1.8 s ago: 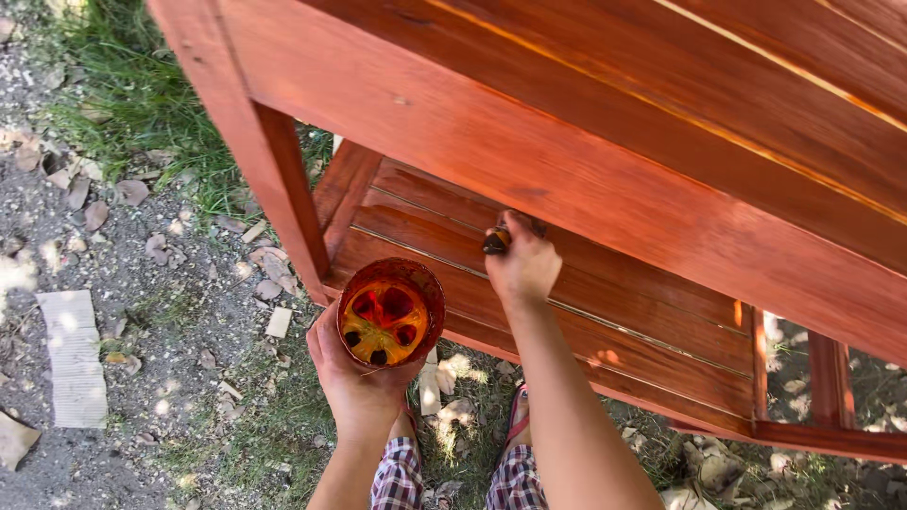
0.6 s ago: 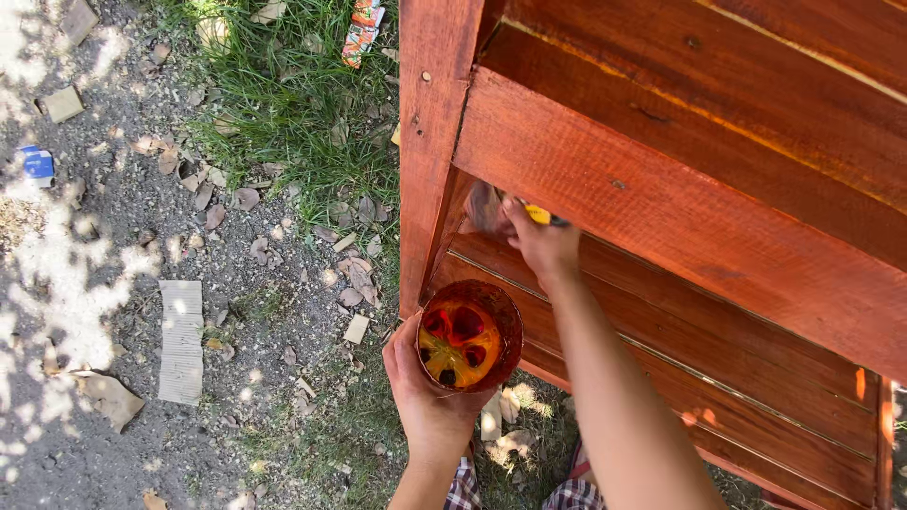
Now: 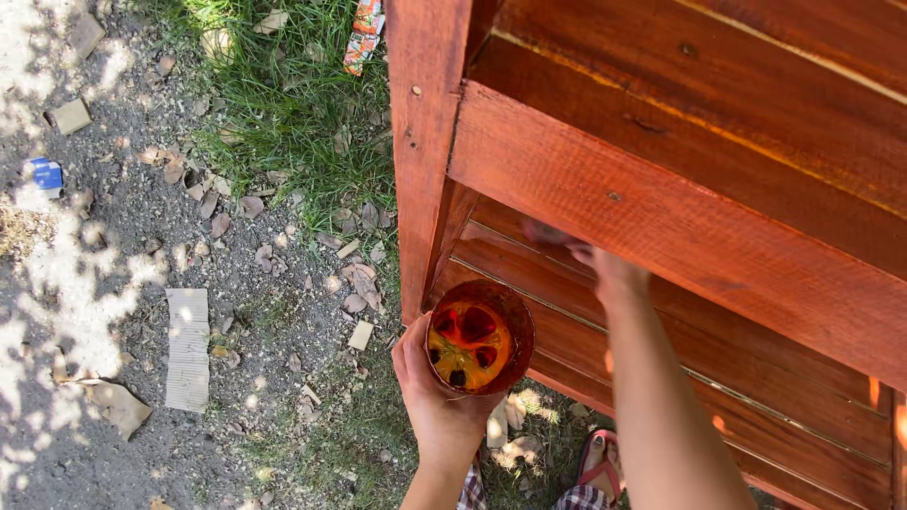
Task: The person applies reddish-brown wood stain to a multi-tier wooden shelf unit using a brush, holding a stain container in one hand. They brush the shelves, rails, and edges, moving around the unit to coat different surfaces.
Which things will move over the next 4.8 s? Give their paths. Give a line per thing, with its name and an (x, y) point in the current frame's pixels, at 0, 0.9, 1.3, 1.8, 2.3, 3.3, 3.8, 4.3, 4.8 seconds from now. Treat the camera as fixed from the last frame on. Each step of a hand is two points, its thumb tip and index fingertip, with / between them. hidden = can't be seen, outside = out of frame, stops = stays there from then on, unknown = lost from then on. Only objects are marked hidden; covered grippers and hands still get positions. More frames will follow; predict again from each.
cut plastic bottle stain container: (478, 339) (457, 372) (461, 371) (463, 368) (454, 378) (580, 415) (560, 410) (571, 396) (583, 419)
paintbrush with yellow and black handle: (567, 241) (541, 242) (536, 233) (568, 279) (661, 349) outside (670, 347) (867, 465) (777, 402)
left hand: (507, 377)/(428, 316) (490, 405)/(411, 351) (496, 402)/(415, 346) (499, 403)/(416, 345) (494, 411)/(419, 362) (615, 457)/(555, 396) (598, 449)/(524, 388) (608, 441)/(539, 377) (610, 468)/(548, 389)
right hand: (601, 215)/(595, 218) (531, 232)/(537, 229) (525, 220)/(528, 217) (557, 264)/(561, 255) (647, 343)/(653, 325) (906, 468)/outside (667, 326)/(671, 323) (846, 450)/(853, 443) (753, 403)/(749, 378)

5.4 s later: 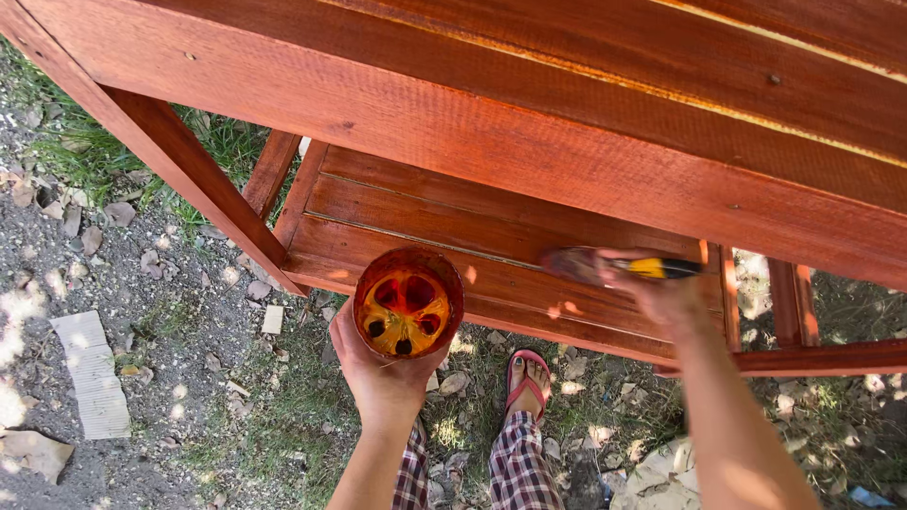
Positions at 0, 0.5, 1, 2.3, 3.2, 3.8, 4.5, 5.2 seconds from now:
cut plastic bottle stain container: (408, 305) (339, 326) (387, 321) (398, 279) (326, 267) (314, 283) (296, 302) (373, 304)
paintbrush with yellow and black handle: (618, 266) (396, 212) (606, 274) hidden (553, 244) (468, 193) (353, 175) (545, 236)
left hand: (448, 334)/(373, 293) (394, 349)/(305, 324) (434, 339)/(356, 315) (439, 308)/(368, 271) (377, 287)/(288, 260) (366, 309)/(272, 278) (346, 323)/(262, 296) (424, 333)/(342, 294)
right hand: (607, 274)/(605, 255) (380, 221)/(379, 203) (587, 282)/(587, 265) (526, 194)/(537, 180) (537, 234)/(547, 221) (461, 197)/(473, 185) (332, 174)/(343, 156) (540, 228)/(555, 226)

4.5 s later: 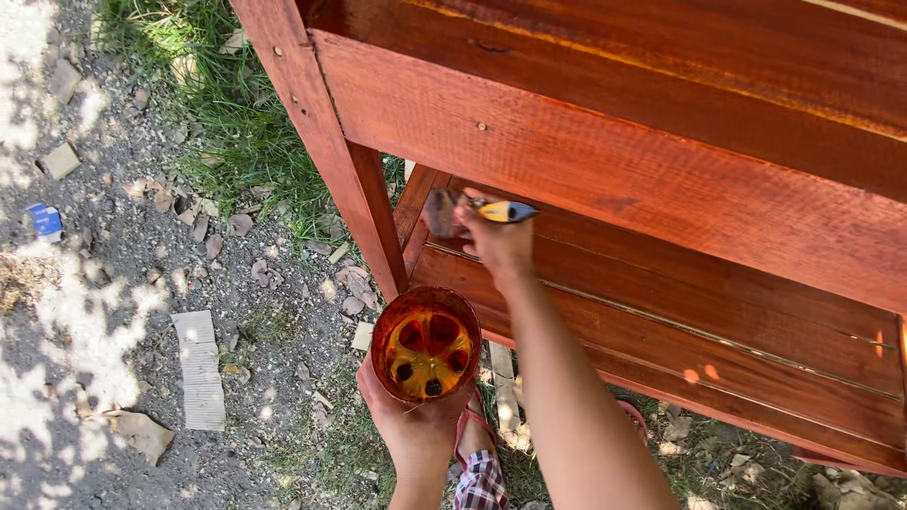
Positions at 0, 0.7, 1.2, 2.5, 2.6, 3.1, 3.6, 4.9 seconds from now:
cut plastic bottle stain container: (425, 346) (516, 362) (642, 391) (486, 369) (542, 364) (575, 343) (614, 339) (646, 216)
paintbrush with yellow and black handle: (476, 211) (690, 293) (902, 376) (795, 326) (887, 344) hidden hidden (841, 247)
left hand: (472, 372)/(393, 336) (567, 399)/(487, 349) (696, 437)/(612, 379) (544, 405)/(452, 347) (593, 405)/(510, 350) (628, 379)/(551, 326) (655, 380)/(586, 327) (638, 268)/(621, 180)
right hand: (457, 209)/(466, 191) (685, 283)/(702, 281) (904, 376)/outside (788, 309)/(796, 302) (869, 316)/(884, 319) (641, 249)/(657, 236) outside (816, 238)/(814, 235)

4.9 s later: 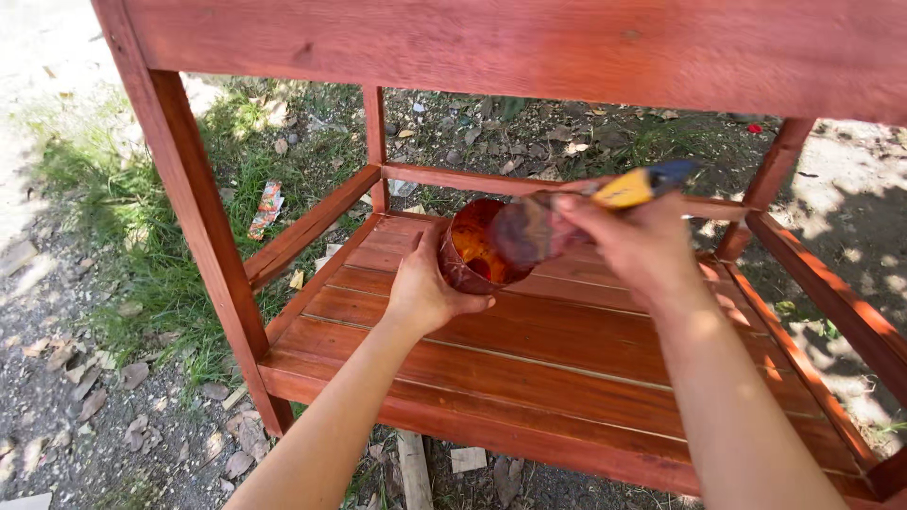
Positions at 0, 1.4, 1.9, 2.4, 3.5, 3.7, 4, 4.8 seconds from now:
cut plastic bottle stain container: (478, 249) (457, 202) (395, 202) (455, 221) (491, 225) (488, 228) (463, 220) (363, 182)
paintbrush with yellow and black handle: (588, 205) (593, 200) (501, 244) (701, 275) (799, 280) (742, 278) (733, 270) (409, 212)
left hand: (488, 301)/(449, 223) (468, 252)/(424, 189) (409, 251)/(366, 190) (463, 275)/(422, 202) (495, 283)/(459, 207) (493, 286)/(456, 209) (471, 276)/(431, 207) (384, 236)/(320, 176)
right hand: (566, 201)/(569, 203) (602, 185)/(604, 188) (483, 224)/(494, 229) (680, 266)/(704, 270) (768, 286)/(803, 291) (733, 278)/(771, 286) (718, 271)/(753, 277) (370, 206)/(375, 197)

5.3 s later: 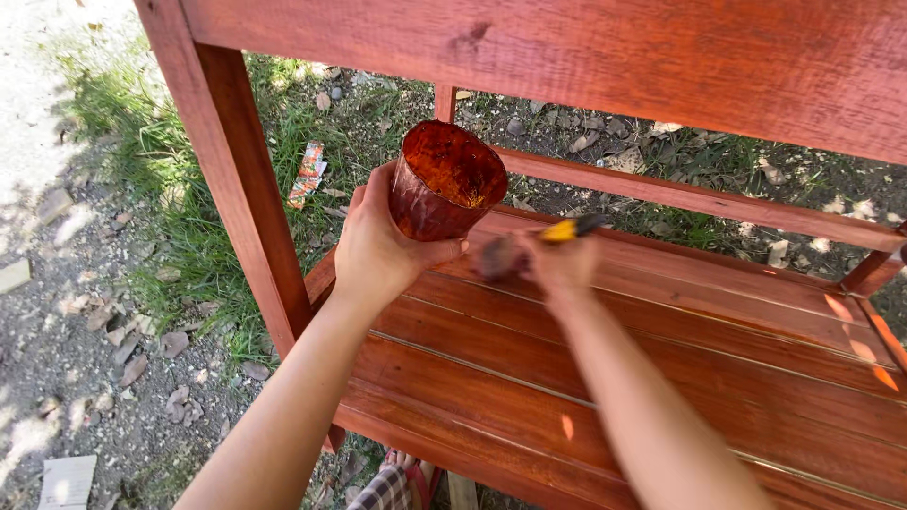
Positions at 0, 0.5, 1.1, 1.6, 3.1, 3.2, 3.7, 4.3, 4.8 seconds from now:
cut plastic bottle stain container: (445, 183) (459, 173) (463, 165) (467, 166) (529, 194) (521, 193) (553, 196) (570, 203) (580, 226)
paintbrush with yellow and black handle: (537, 241) (569, 240) (611, 230) (526, 202) (849, 301) (720, 271) (801, 276) (598, 238) (834, 306)
left hand: (458, 252)/(398, 167) (477, 235)/(426, 162) (485, 226)/(426, 145) (487, 216)/(429, 148) (542, 263)/(489, 180) (534, 260)/(480, 175) (561, 259)/(516, 173) (576, 268)/(532, 187) (586, 292)/(546, 203)
right hand: (516, 230)/(535, 232) (544, 222)/(550, 230) (588, 217)/(607, 232) (512, 204)/(537, 211) (831, 283)/(876, 288) (706, 252)/(730, 256) (772, 265)/(818, 276) (580, 235)/(599, 245) (878, 317)/(899, 320)

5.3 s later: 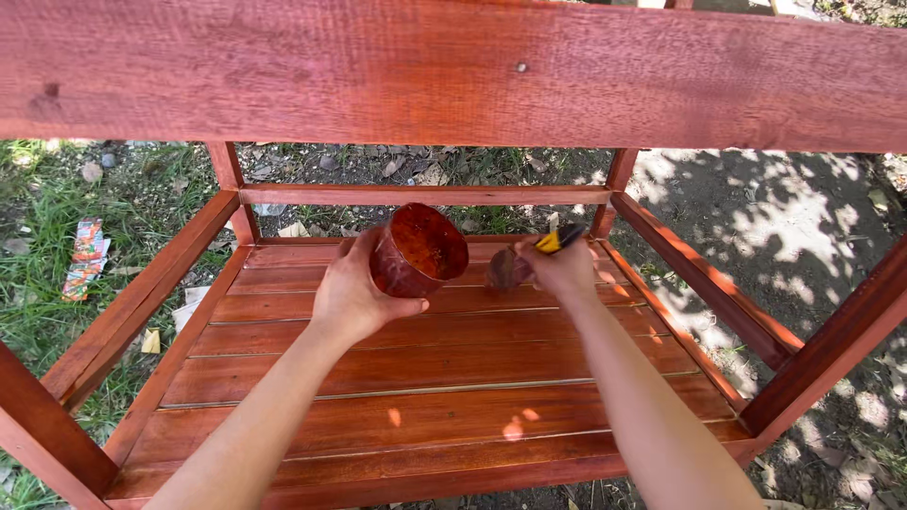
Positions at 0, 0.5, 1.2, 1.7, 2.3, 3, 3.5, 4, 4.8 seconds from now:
cut plastic bottle stain container: (418, 252) (440, 271) (338, 207) (315, 219) (366, 219) (319, 223) (242, 225) (211, 220) (189, 209)
paintbrush with yellow and black handle: (534, 252) (491, 249) (500, 190) (545, 219) (507, 228) (544, 230) (325, 213) (430, 225) (291, 229)
left hand: (422, 310)/(382, 228) (433, 324)/(415, 236) (370, 251)/(309, 203) (340, 267)/(282, 212) (386, 266)/(329, 205) (347, 271)/(287, 216) (279, 272)/(203, 220) (252, 261)/(182, 222) (240, 236)/(168, 207)
right hand: (524, 247)/(532, 248) (471, 251)/(471, 242) (509, 174)/(502, 180) (532, 211)/(556, 215) (504, 221)/(512, 228) (531, 225)/(556, 239) (300, 209)/(312, 226) (419, 217)/(429, 211) (277, 221)/(285, 232)

